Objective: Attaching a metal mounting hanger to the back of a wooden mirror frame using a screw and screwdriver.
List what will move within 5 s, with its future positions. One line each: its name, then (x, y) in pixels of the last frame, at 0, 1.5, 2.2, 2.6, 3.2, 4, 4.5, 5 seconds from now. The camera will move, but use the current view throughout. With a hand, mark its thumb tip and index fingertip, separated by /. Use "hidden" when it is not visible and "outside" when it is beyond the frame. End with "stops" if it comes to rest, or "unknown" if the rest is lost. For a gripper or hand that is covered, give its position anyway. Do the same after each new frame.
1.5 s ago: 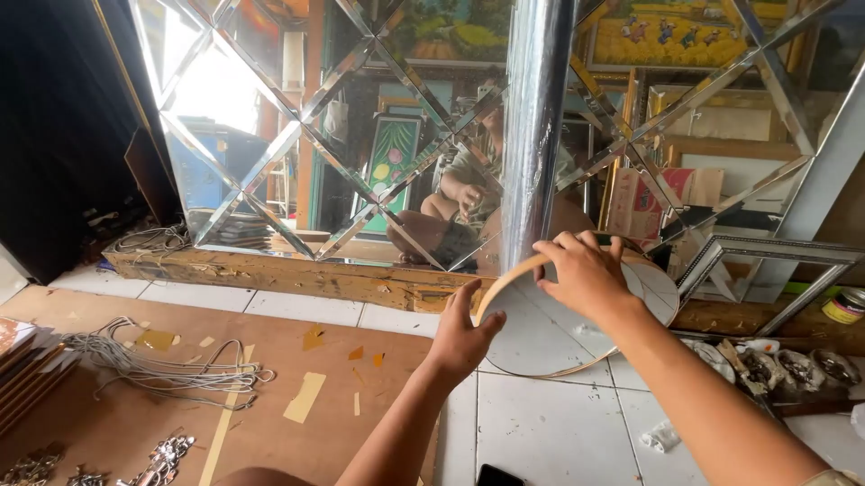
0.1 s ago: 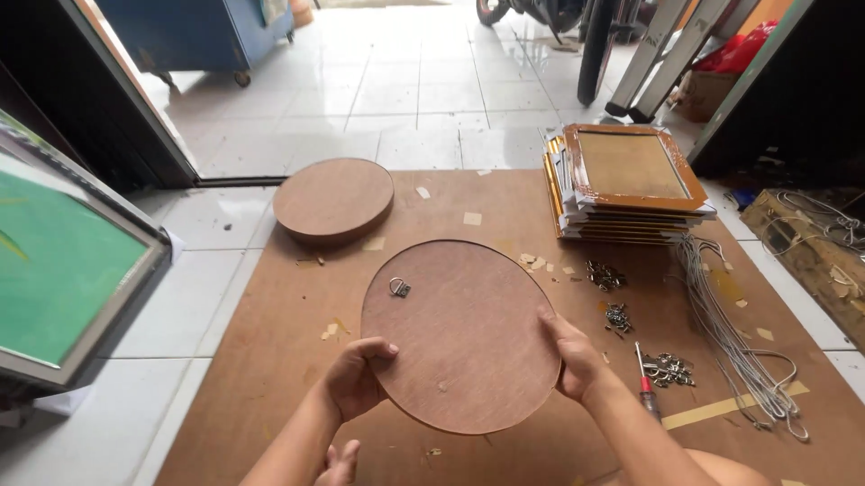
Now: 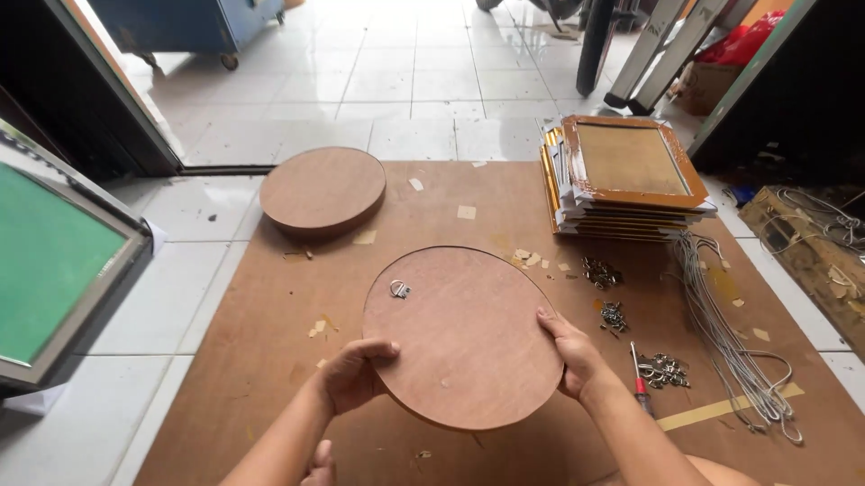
round wooden-backed mirror: (462, 337) (441, 321) (443, 317) (445, 316) (448, 319) (452, 313) stops
screwdriver with clear and red handle: (641, 389) (641, 389) (641, 389) (641, 389) (641, 389) (631, 374) (599, 342) (488, 281)
left hand: (396, 353)/(397, 350) (411, 370)/(384, 363) (424, 370)/(403, 363) (426, 369)/(409, 368) (399, 359)/(396, 366) (428, 388)/(410, 347) (437, 416)/(431, 365) (440, 412)/(447, 364)
right hand: (538, 311)/(529, 306) (495, 347)/(505, 330) (469, 355)/(479, 363) (471, 353)/(481, 361) (511, 345)/(516, 350) (621, 385)/(636, 361) (591, 382)/(614, 364) (517, 274)/(533, 262)

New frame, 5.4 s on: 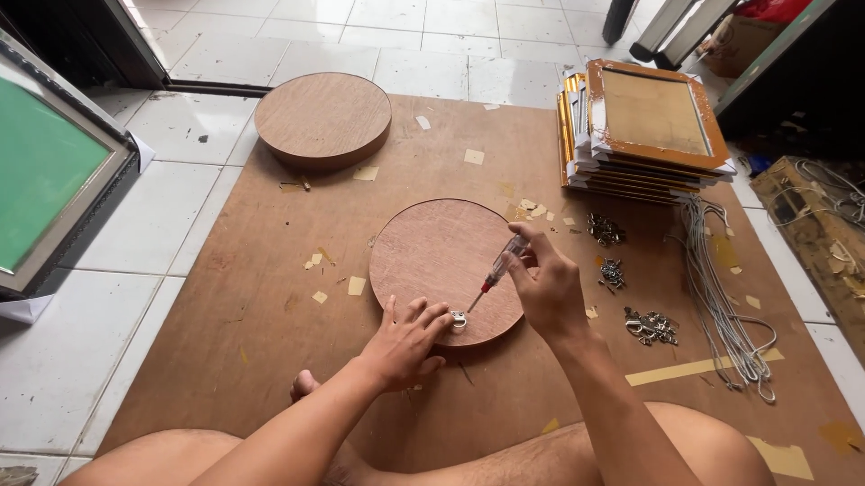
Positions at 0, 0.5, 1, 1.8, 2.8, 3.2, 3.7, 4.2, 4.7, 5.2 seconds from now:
screwdriver with clear and red handle: (496, 274) (481, 265) (479, 274) (478, 273) (467, 285) (460, 291) (466, 299) (461, 301) (461, 292) (477, 292)
right hand: (509, 252)/(514, 224) (486, 253)/(488, 225) (481, 258)/(483, 230) (480, 259)/(483, 232) (456, 256)/(496, 263) (467, 293)/(468, 281) (440, 268)/(479, 228) (454, 283)/(474, 279) (464, 296)/(454, 277) (472, 248)/(497, 255)

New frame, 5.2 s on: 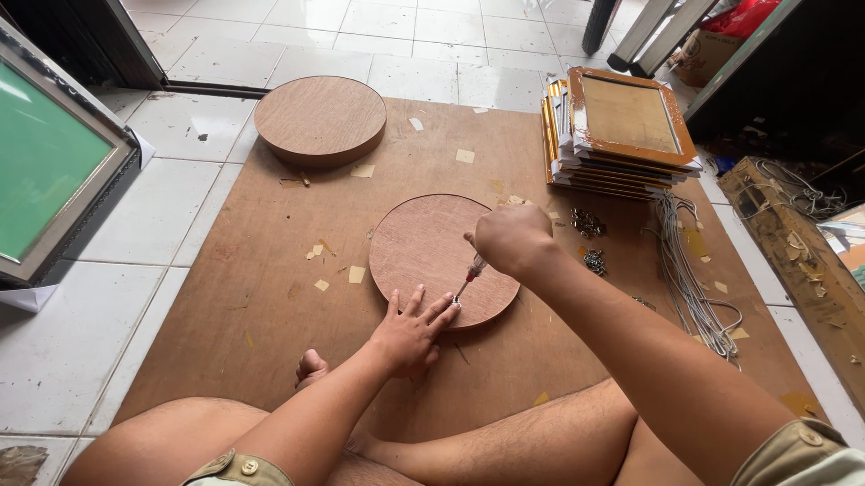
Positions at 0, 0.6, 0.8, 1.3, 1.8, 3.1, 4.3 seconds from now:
screwdriver with clear and red handle: (476, 269) (463, 268) (458, 282) (467, 275) (465, 268) (460, 285) (465, 273)
right hand: (469, 234)/(491, 241) (473, 269)/(446, 263) (440, 275)/(453, 202) (463, 260)/(475, 262) (478, 270)/(444, 251) (433, 271)/(459, 224) (454, 247)/(475, 249)

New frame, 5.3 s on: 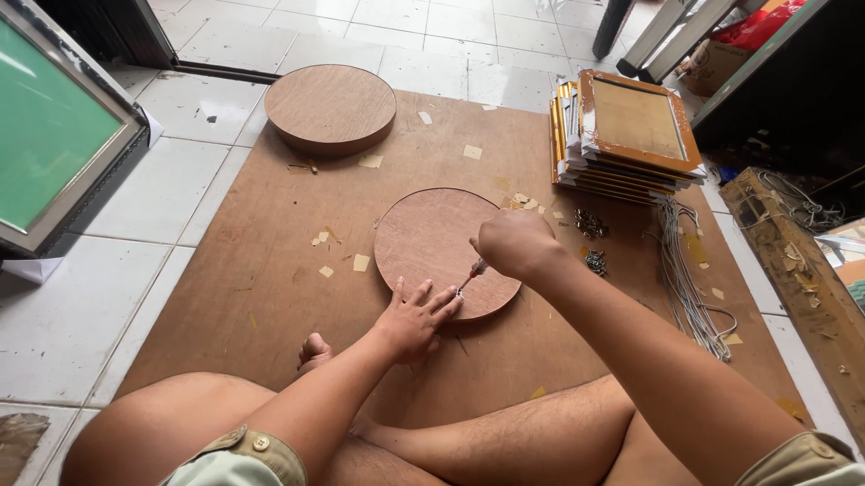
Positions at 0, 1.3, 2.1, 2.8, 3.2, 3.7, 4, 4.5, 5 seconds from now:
screwdriver with clear and red handle: (478, 267) (473, 268) (473, 269) (466, 279) (473, 270) (472, 262) (475, 270) stops
right hand: (478, 238)/(496, 246) (475, 268)/(472, 267) (465, 247)/(484, 248) (446, 264)/(465, 205) (476, 258)/(481, 258) (458, 275)/(459, 195) (466, 241)/(489, 248) (477, 257)/(466, 253) (473, 237)/(494, 245)

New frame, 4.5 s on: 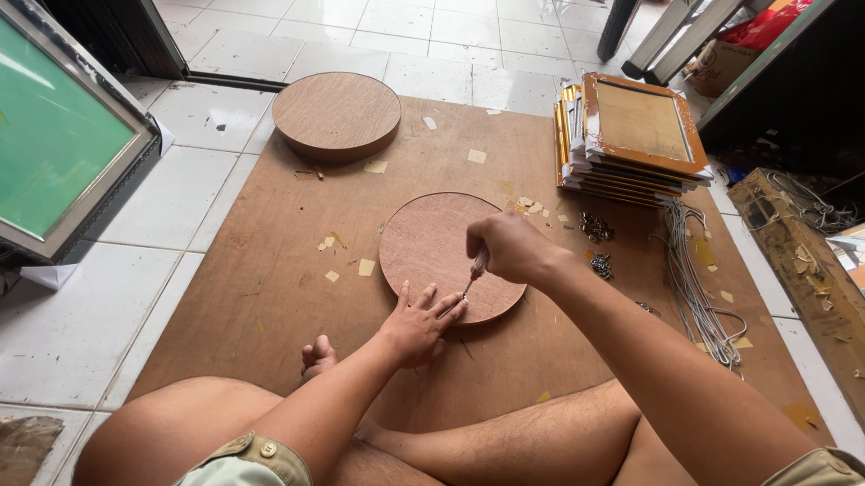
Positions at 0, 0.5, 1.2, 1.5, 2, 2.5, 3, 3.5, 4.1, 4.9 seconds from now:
screwdriver with clear and red handle: (478, 267) (482, 272) (476, 265) (486, 270) (479, 270) (487, 275) (467, 275) (474, 275) (500, 254) (506, 258)
right hand: (481, 262)/(470, 258) (477, 242)/(498, 250) (464, 290)/(460, 200) (478, 239)/(501, 251) (484, 264)/(472, 266) (482, 253)/(501, 255) (461, 287)/(446, 230) (470, 273)/(480, 258) (493, 261)/(491, 246) (507, 247)/(520, 231)

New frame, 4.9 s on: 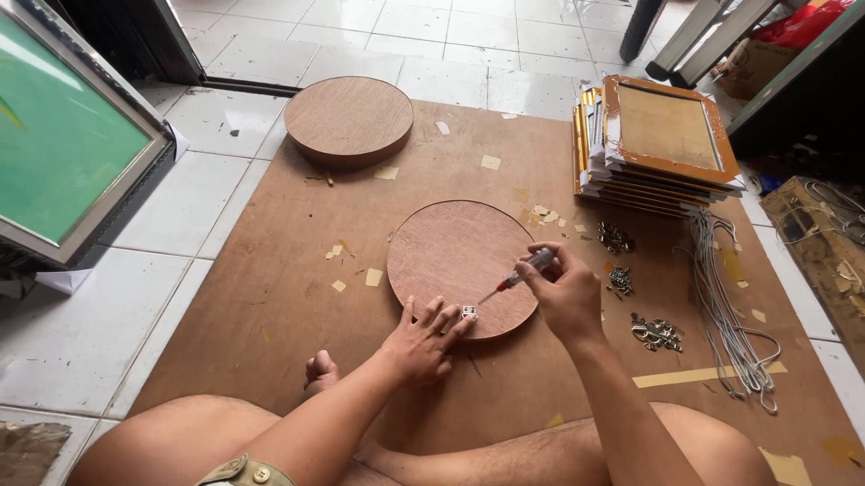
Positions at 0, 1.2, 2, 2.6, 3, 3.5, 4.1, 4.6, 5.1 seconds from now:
screwdriver with clear and red handle: (516, 277) (480, 301) (481, 302) (490, 292) (659, 225) (653, 264) (646, 265) (585, 235) (494, 261)
left hand: (443, 363)/(472, 318) (443, 363)/(467, 318) (453, 383)/(470, 316) (455, 385)/(470, 317) (472, 350)/(476, 305) (469, 351)/(477, 304) (471, 357)/(480, 304) (466, 357)/(473, 303) (465, 371)/(464, 320)
right hand: (517, 265)/(531, 247) (469, 302)/(477, 306) (467, 300)/(482, 304) (479, 298)/(485, 296) (642, 237)/(635, 232) (644, 272)/(632, 266) (635, 267)/(634, 272) (575, 229)/(583, 202) (487, 250)/(491, 227)

